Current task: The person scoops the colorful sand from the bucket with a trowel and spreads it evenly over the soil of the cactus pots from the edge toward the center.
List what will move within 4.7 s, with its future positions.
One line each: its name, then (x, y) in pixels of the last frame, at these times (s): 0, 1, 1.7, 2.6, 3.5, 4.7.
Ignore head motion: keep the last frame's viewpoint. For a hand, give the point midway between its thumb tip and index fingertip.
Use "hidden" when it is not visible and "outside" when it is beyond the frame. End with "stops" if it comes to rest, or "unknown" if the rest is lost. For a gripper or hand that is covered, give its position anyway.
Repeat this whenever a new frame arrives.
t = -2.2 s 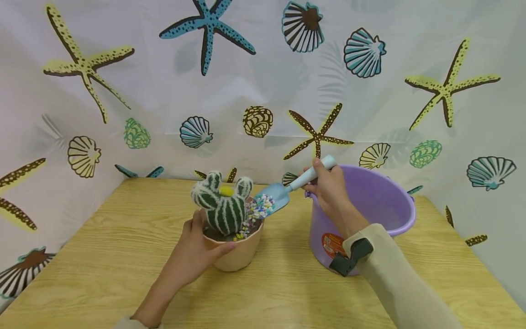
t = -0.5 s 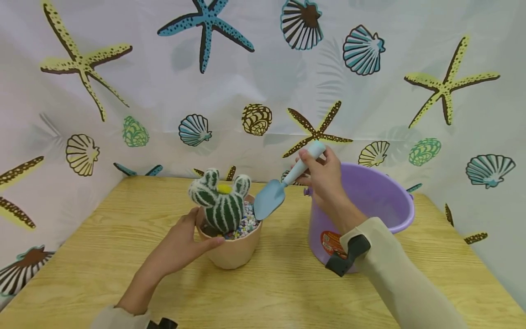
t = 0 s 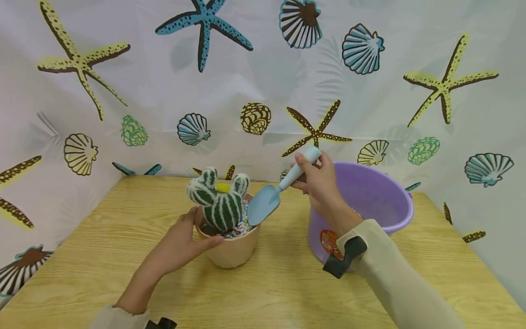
light blue plastic trowel: (279, 189) (315, 176) (344, 171) (369, 172) (364, 181) (359, 186)
left hand: (207, 222) (202, 219) (213, 226) (259, 225) (271, 207) (297, 189)
right hand: (282, 154) (323, 147) (355, 143) (377, 145) (344, 156) (345, 162)

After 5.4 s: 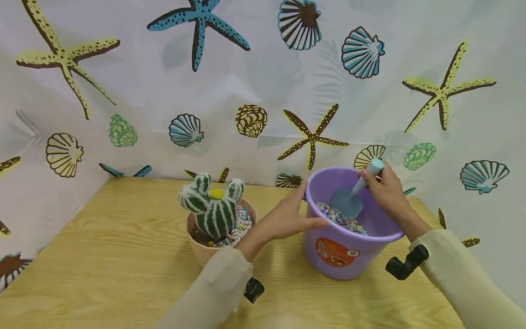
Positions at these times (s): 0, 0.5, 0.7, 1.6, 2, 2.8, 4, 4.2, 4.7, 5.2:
light blue plastic trowel: (354, 193) (349, 191) (345, 191) (353, 206) (354, 206) (359, 197) (362, 190) (364, 187) stops
left hand: (302, 194) (303, 194) (303, 194) (304, 195) (302, 195) (287, 206) (240, 253) (230, 253) (197, 237) (191, 216)
right hand: (341, 169) (344, 164) (342, 163) (349, 168) (349, 172) (357, 167) (362, 162) (363, 161) (367, 159) (366, 157)

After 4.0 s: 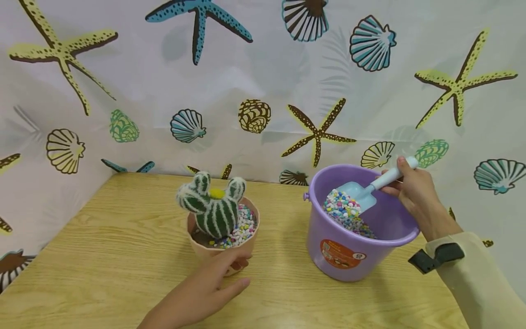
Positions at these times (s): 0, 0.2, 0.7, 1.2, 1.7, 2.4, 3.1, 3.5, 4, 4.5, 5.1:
light blue plastic trowel: (369, 189) (371, 186) (373, 184) (370, 182) (358, 181) (343, 181) (333, 184) (330, 185) (321, 185) (318, 186) (312, 188)
left hand: (242, 254) (231, 254) (199, 237) (192, 215) (193, 213) (199, 215) (210, 221) (209, 216) (208, 216) (206, 217) (212, 217)
right hand: (370, 160) (371, 159) (375, 157) (374, 155) (363, 155) (350, 156) (342, 159) (340, 160) (330, 160) (328, 161) (323, 162)

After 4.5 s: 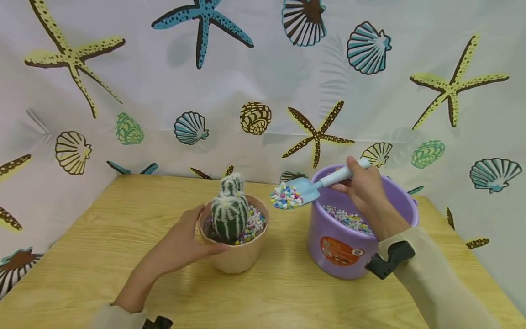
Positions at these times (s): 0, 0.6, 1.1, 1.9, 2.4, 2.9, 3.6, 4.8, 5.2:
light blue plastic trowel: (317, 186) (312, 187) (307, 189) (296, 190) (289, 193) (288, 193) (284, 191) (290, 191) (297, 187)
right hand: (327, 160) (322, 162) (316, 161) (303, 162) (298, 162) (293, 160) (285, 159) (294, 158) (301, 156)

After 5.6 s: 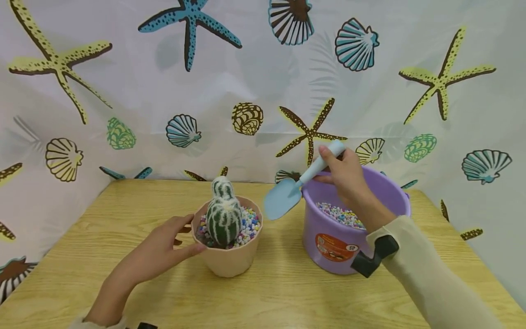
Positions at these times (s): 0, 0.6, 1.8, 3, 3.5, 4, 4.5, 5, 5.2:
light blue plastic trowel: (299, 184) (313, 177) (363, 172) (371, 186) (367, 190) (366, 194) (365, 194) (362, 197) (357, 195)
left hand: (195, 221) (194, 229) (242, 250) (290, 212) (296, 201) (300, 198) stops
right hand: (301, 152) (317, 146) (371, 143) (364, 156) (355, 160) (346, 167) stops

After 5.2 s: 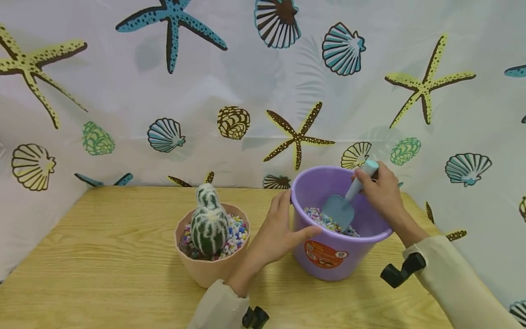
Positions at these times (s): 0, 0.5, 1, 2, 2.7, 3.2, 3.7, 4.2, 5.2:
light blue plastic trowel: (346, 200) (341, 204) (337, 208) (337, 208) (342, 198) (343, 196) (347, 190) (348, 188) (343, 184)
left hand: (290, 200) (290, 201) (290, 202) (289, 202) (288, 202) (286, 201) (281, 209) (276, 220) (249, 248)
right hand: (335, 169) (333, 169) (335, 170) (332, 170) (345, 163) (348, 163) (356, 164) stops

